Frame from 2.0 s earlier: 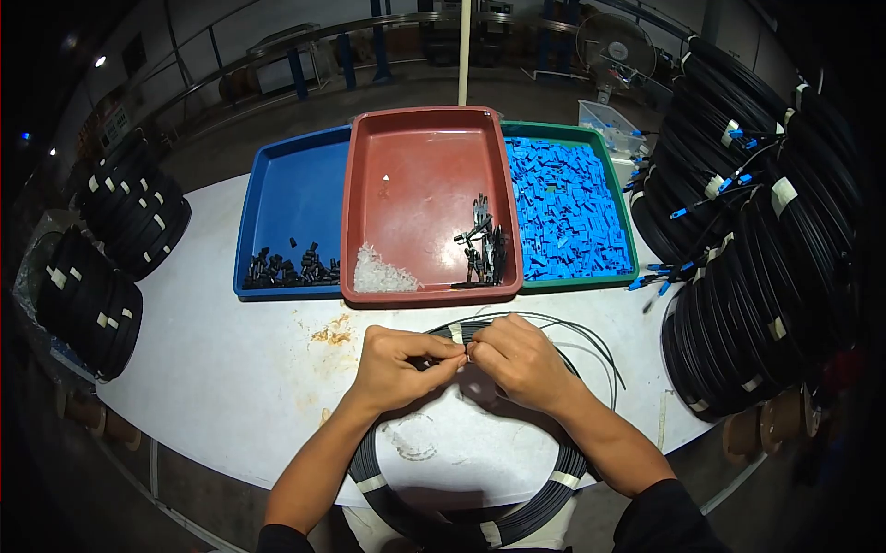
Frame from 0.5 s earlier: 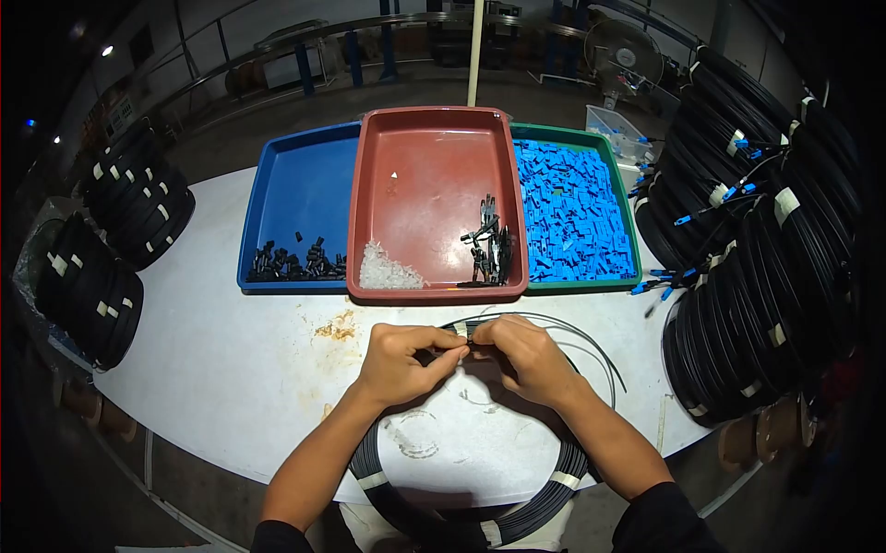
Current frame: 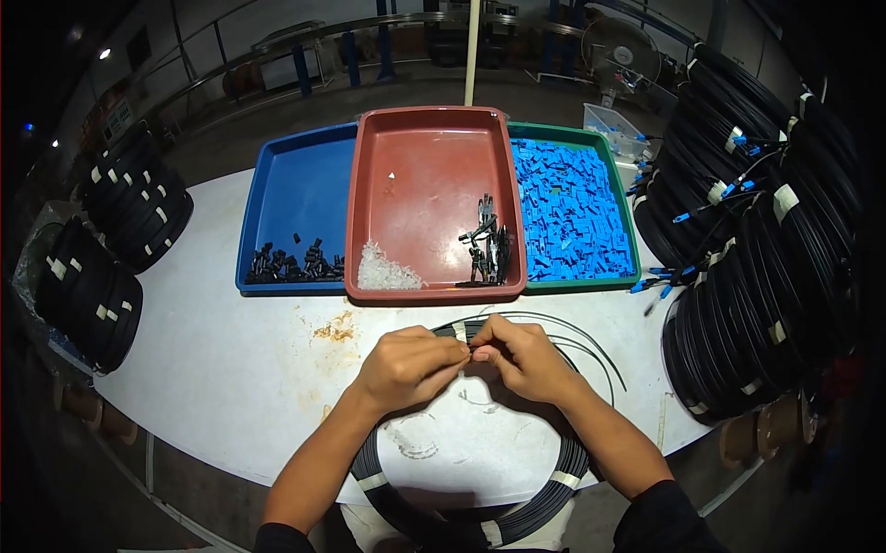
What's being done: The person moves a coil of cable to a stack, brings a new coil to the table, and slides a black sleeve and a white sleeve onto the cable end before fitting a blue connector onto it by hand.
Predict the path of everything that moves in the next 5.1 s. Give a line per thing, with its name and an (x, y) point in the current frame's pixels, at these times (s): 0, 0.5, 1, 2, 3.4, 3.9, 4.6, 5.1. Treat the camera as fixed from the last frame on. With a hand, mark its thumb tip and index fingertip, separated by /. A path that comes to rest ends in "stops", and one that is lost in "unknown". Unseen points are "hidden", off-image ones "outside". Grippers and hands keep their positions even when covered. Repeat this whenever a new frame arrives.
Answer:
coil of black cable with tape bands: (468, 431) (470, 431) (473, 430) (471, 431) (469, 435) (469, 434) (467, 427) (457, 408)
left hand: (462, 366)/(467, 358) (464, 365)/(472, 361) (462, 379)/(468, 369) (464, 370)/(467, 362) (452, 343)/(449, 331) (449, 345)/(438, 352) (381, 273)/(381, 260) (399, 272)/(411, 266)
right hand: (477, 354)/(480, 349) (480, 360)/(484, 356) (477, 372)/(485, 358) (480, 371)/(485, 359) (487, 348)/(485, 332) (500, 357)/(469, 335) (496, 350)/(475, 333) (502, 349)/(478, 330)

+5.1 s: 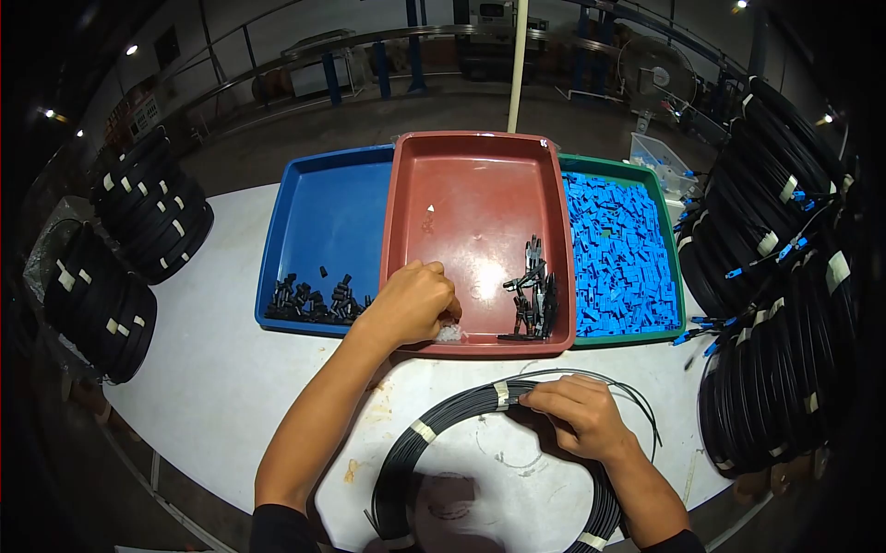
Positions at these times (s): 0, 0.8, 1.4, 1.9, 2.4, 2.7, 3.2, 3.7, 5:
coil of black cable with tape bands: (496, 477) (494, 474) (507, 490) (503, 497) (485, 498) (477, 500) (476, 494) (476, 497) (478, 501)
small translucent white sleeve: hidden hidden (479, 336) (503, 385) (511, 401) (507, 408) (508, 425) stops
left hand: (438, 321)/(451, 314) (433, 310)/(446, 308) (486, 342)/(484, 328) (495, 393)/(499, 381) (498, 406)/(504, 394) (498, 416)/(505, 400) (487, 421)/(501, 421) stops
right hand: (546, 416)/(525, 399) (546, 417)/(524, 401) (545, 414)/(526, 399) (547, 405)/(534, 395) (550, 412)/(532, 402) (555, 415)/(536, 405) (551, 415)/(541, 415) stops

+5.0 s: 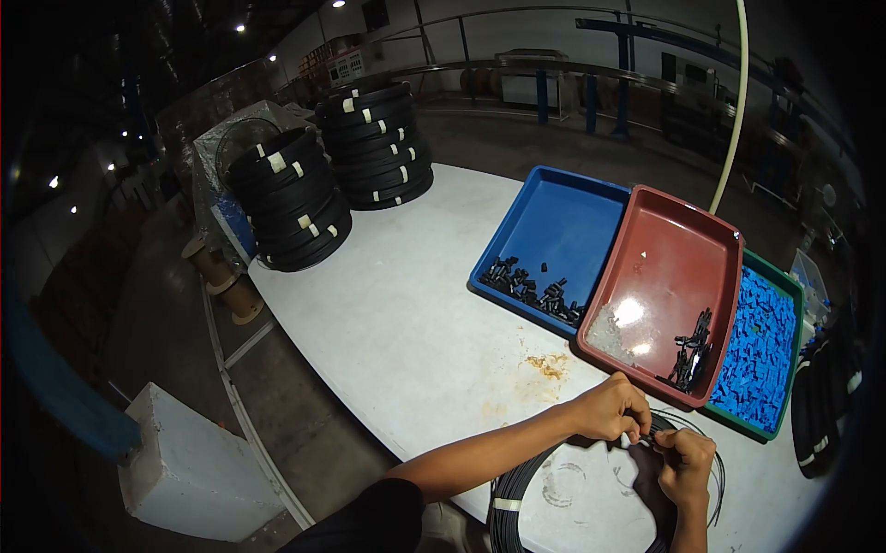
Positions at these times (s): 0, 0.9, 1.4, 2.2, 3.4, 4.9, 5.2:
coil of black cable with tape bands: (584, 498) (616, 508) (617, 508) (645, 495) (667, 480) (606, 510) (608, 507)
small translucent white sleeve: (645, 438) (653, 427) (654, 424) (741, 389) (727, 391) hidden hidden
left hand: (630, 429)/(642, 432) (647, 429)/(653, 419) (648, 431)/(657, 415) (721, 356)/(740, 351) (746, 356)/(751, 350) (648, 422)/(646, 414) (648, 426)/(648, 421)
right hand: (668, 450)/(664, 444) (665, 443)/(671, 429) (665, 438)/(671, 424) (741, 408)/(747, 403) (731, 413)/(737, 401) (664, 439)/(669, 423) (658, 449)/(661, 426)

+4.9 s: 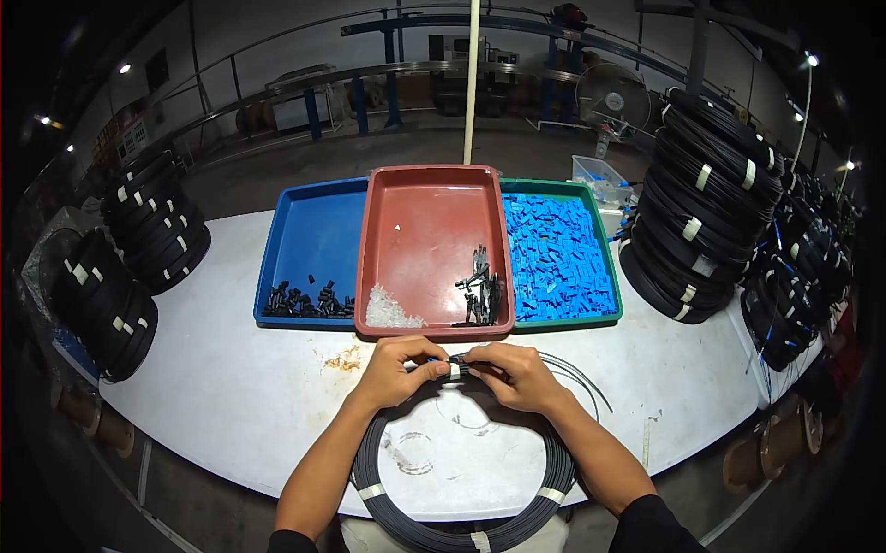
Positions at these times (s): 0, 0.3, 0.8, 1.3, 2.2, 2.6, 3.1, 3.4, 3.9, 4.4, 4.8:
blue plastic connector: (432, 361) hidden hidden hidden (430, 357) (433, 360) (444, 372) (448, 371) (447, 371) (452, 372) (453, 367)
left hand: (447, 367)/(443, 361) (447, 370)/(447, 365) (448, 377)/(452, 371) (447, 374)/(449, 368) (440, 365)/(431, 347) (441, 367)/(428, 354) (455, 386)/(446, 362) (449, 377)/(447, 363) (455, 376)/(451, 364) stops
right hand: (475, 373)/(467, 359) (475, 384)/(461, 364) (472, 389)/(463, 373) (470, 389)/(458, 369) (483, 357)/(487, 347) (479, 365)/(482, 356) (472, 374)/(473, 363) (473, 373)/(476, 362) (471, 377)/(477, 367) (472, 373)/(477, 365) (476, 372)/(481, 362)

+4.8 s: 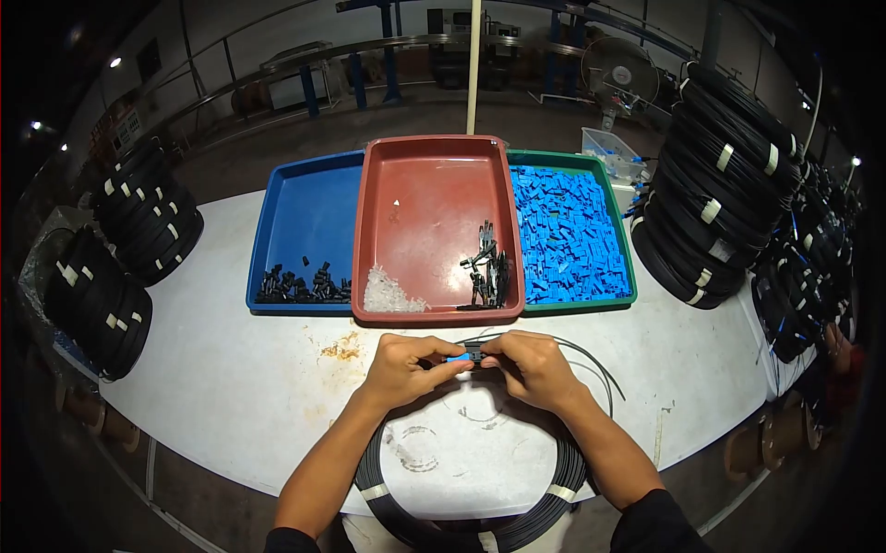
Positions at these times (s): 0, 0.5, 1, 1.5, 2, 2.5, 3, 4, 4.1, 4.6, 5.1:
coil of black cable with tape bands: (471, 448) (451, 455) stops
left hand: (465, 365)/(460, 351) (466, 376)/(469, 363) (470, 381)/(474, 369) (467, 369)/(466, 361) (465, 371)/(467, 364) (467, 374)/(469, 365) (466, 377)/(471, 364) (468, 377)/(471, 369) (468, 378)/(473, 373) (469, 379)/(475, 376) (467, 385)/(475, 371)

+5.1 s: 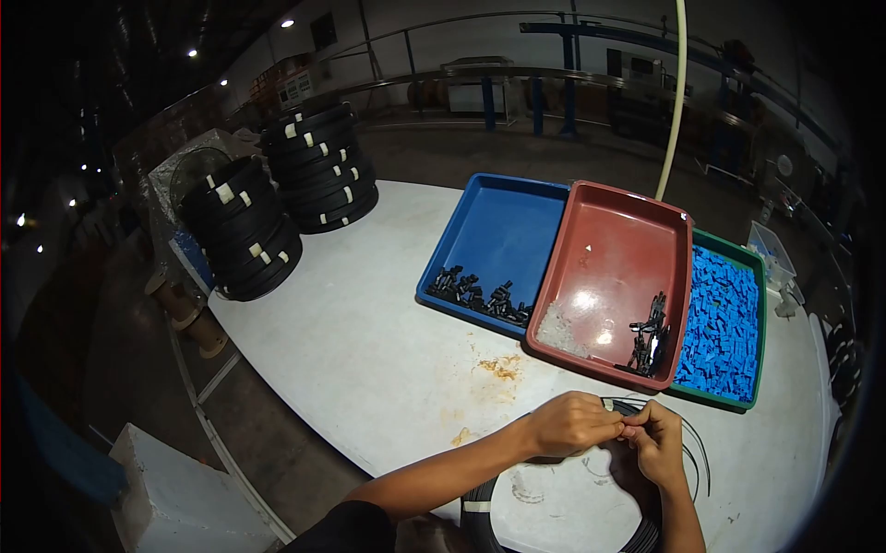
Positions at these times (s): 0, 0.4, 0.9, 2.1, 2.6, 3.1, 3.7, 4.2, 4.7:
coil of black cable with tape bands: (562, 489) (583, 490) (590, 488) stops

